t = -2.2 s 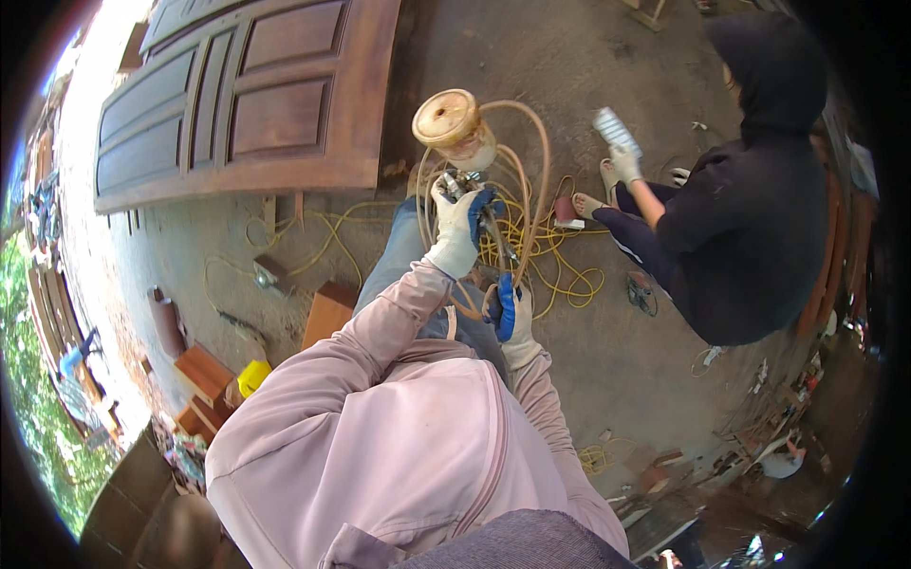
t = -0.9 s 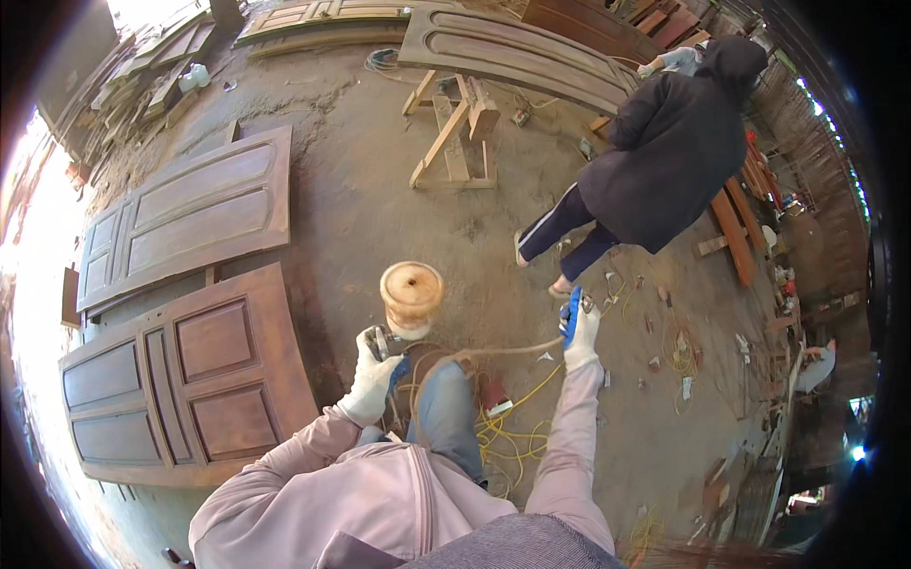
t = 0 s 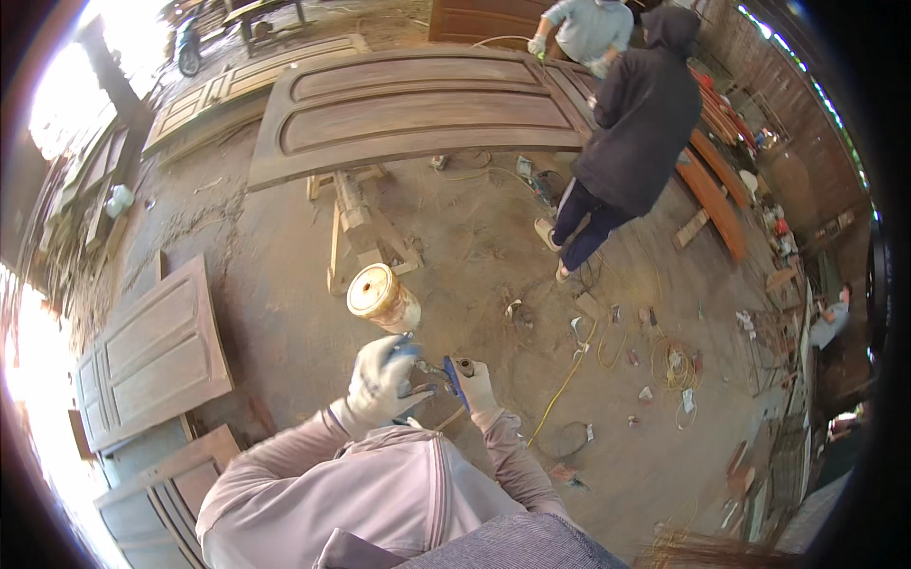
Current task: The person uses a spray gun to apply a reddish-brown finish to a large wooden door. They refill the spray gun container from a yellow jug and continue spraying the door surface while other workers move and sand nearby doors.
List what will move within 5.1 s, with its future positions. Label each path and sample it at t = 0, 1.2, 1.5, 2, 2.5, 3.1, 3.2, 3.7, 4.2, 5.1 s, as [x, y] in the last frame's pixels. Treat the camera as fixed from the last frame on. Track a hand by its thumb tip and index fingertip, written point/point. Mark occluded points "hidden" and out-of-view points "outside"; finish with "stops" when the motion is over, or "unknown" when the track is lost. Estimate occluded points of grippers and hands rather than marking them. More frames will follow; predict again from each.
spray gun with paint cup: [396, 321] [582, 174] [578, 168] [522, 156] [519, 167] [492, 111] [478, 112] [458, 124] [459, 129] [458, 136]
tan air hose: [450, 418] [642, 252] [650, 222] hidden hidden [515, 229] [505, 226] [508, 232] [504, 215] [498, 186]
left hand: [421, 390]/[413, 345] [613, 227]/[605, 215] [612, 224]/[606, 206] [579, 213]/[582, 195] [559, 202]/[564, 182] [507, 206]/[502, 199] [496, 205]/[490, 200] [487, 205]/[483, 194] [477, 203]/[475, 199] [425, 152]/[439, 153]
right hand: [447, 358]/[441, 366] [634, 251]/[636, 228] [632, 253]/[635, 233] [601, 235]/[592, 217] [516, 229]/[510, 206] [489, 153]/[481, 137] [474, 150]/[466, 134] [460, 161]/[451, 135] [457, 157]/[451, 138] [485, 138]/[486, 131]

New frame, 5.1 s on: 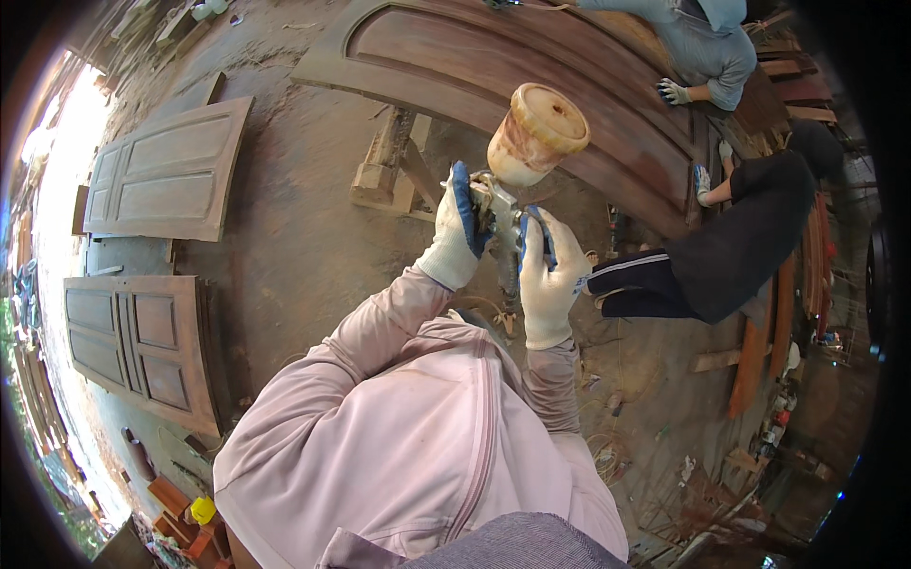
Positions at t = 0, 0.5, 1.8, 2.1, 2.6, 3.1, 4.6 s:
spray gun with paint cup: [507, 182] [531, 205] [487, 14] outside [434, 31] outside outside
tan air hose: [487, 302] hidden [553, 203] [521, 130] [498, 104] [491, 105] [498, 26]
left hand: [458, 172]/[482, 176] [481, 184]/[505, 195] [539, 265]/[538, 256] [393, 224]/[393, 226] [426, 124]/[419, 126] [462, 177]/[461, 183] outside
right hand: [526, 222]/[537, 210] [544, 240]/[554, 227] [493, 40]/[487, 32] outside [428, 45]/[424, 42] outside outside

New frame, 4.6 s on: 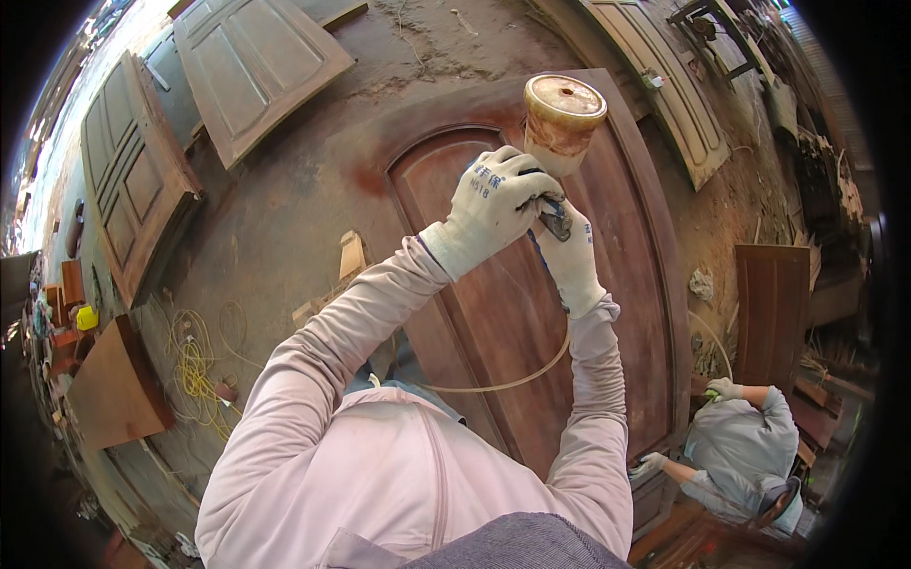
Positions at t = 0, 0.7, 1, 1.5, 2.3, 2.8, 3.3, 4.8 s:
spray gun with paint cup: [555, 164] [544, 159] [503, 156] [520, 107] [592, 81] [435, 96] [647, 94] [162, 298]
tan air hose: [498, 387] [498, 387] [498, 387] [470, 309] [525, 316] [512, 323] [560, 309] [261, 382]
left hand: [541, 205]/[554, 192] [522, 272]/[529, 268] [501, 260]/[514, 259] [364, 369]/[363, 365] [414, 362]/[416, 357] [419, 368]/[418, 365] [455, 368]/[455, 364] [158, 308]/[168, 305]
right hand: [527, 216]/[527, 194] [519, 186]/[517, 173] [478, 183]/[480, 173] [507, 123]/[508, 120] [575, 97]/[581, 90] [435, 115]/[433, 111] [624, 94]/[636, 97] [203, 373]/[198, 354]

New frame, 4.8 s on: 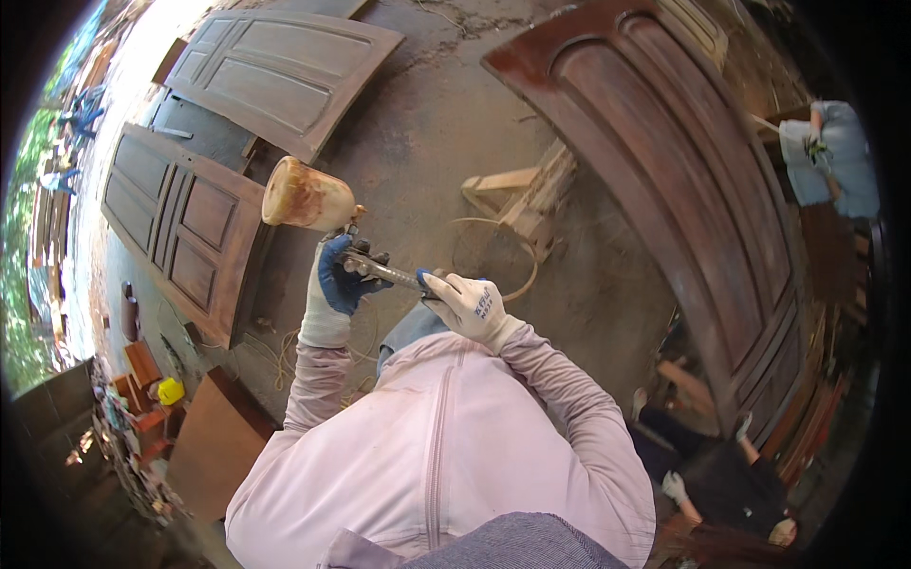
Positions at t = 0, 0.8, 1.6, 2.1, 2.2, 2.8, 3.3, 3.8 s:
spray gun with paint cup: [342, 228] [321, 94] outside outside outside outside hidden hidden
tan air hose: [530, 270] [442, 272] outside outside outside hidden hidden hidden
cream air hose: [764, 124] [764, 124] [764, 124] [764, 124] [764, 124] [654, 37] [692, 19] [699, 21]
left hand: [338, 241]/[351, 238] [325, 109]/[326, 107] outside outside outside outside outside unknown
right hand: [428, 305]/[424, 275] [459, 292]/[486, 295] outside outside outside outside outside [773, 19]/[780, 30]

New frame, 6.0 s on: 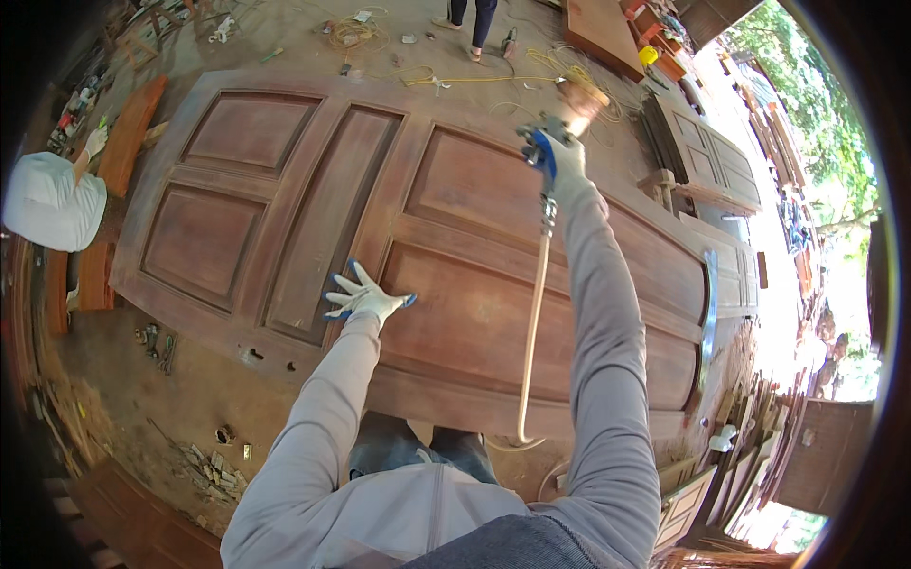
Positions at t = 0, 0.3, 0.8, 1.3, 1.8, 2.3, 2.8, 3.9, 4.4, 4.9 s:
spray gun with paint cup: [561, 128] [520, 100] [685, 189] [745, 270] [715, 237] [641, 196] [571, 167] [740, 280] [668, 194] [529, 147]
left hand: [413, 300]/[353, 264] [411, 298]/[349, 260] [431, 291]/[374, 256] [514, 308]/[460, 275] [521, 305]/[465, 275] [641, 212]/[647, 197] [555, 187]/[560, 158] [438, 335]/[409, 277] [468, 325]/[428, 275] [437, 343]/[424, 312]
right hand: [541, 138]/[543, 133] [501, 101]/[503, 103] [672, 186]/[673, 190] [732, 267]/[736, 270] [705, 242]/[707, 239] [623, 215]/[621, 204] [553, 188]/[550, 178] [726, 277]/[731, 279] [655, 197]/[657, 198] [518, 148]/[518, 149]

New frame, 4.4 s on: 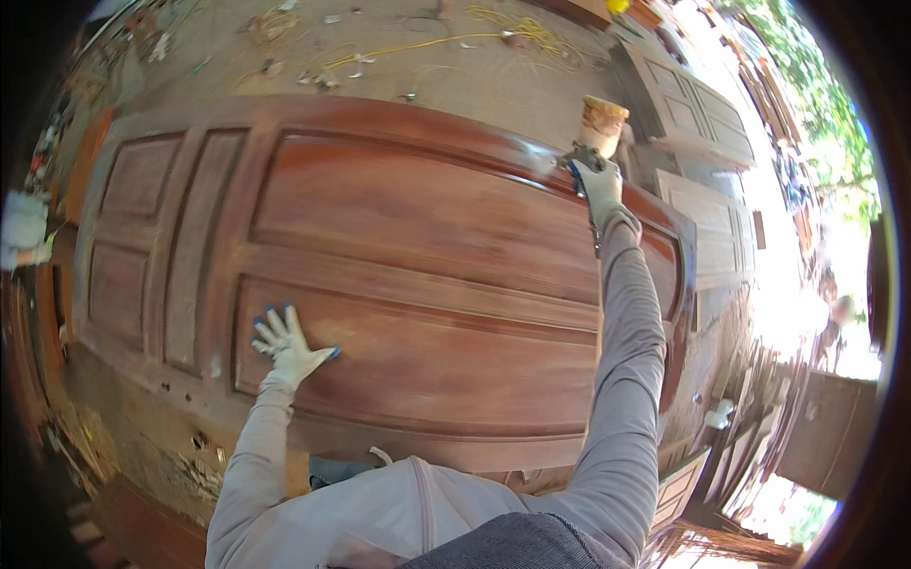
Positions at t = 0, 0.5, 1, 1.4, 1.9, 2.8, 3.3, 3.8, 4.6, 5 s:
spray gun with paint cup: [594, 154] [354, 137] [676, 247] [669, 264] [364, 175] [707, 310] [570, 258] [286, 248] [699, 364] [588, 355]
left hand: [334, 353]/[284, 305] [299, 377]/[279, 347] [274, 465]/[261, 460] [272, 470]/[260, 464] [256, 452]/[248, 448] [296, 467]/[283, 460] [277, 464]/[269, 459] [250, 489]/[251, 488] [294, 481]/[291, 476] [285, 477]/[283, 473]
right hand: [574, 160]/[578, 161] [337, 144]/[344, 144] [658, 246]/[660, 246] [652, 265]/[660, 263] [342, 185]/[351, 180] [688, 314]/[698, 308] [552, 266]/[555, 266] [275, 263]/[284, 254] [681, 365]/[693, 360] [570, 362]/[574, 357]

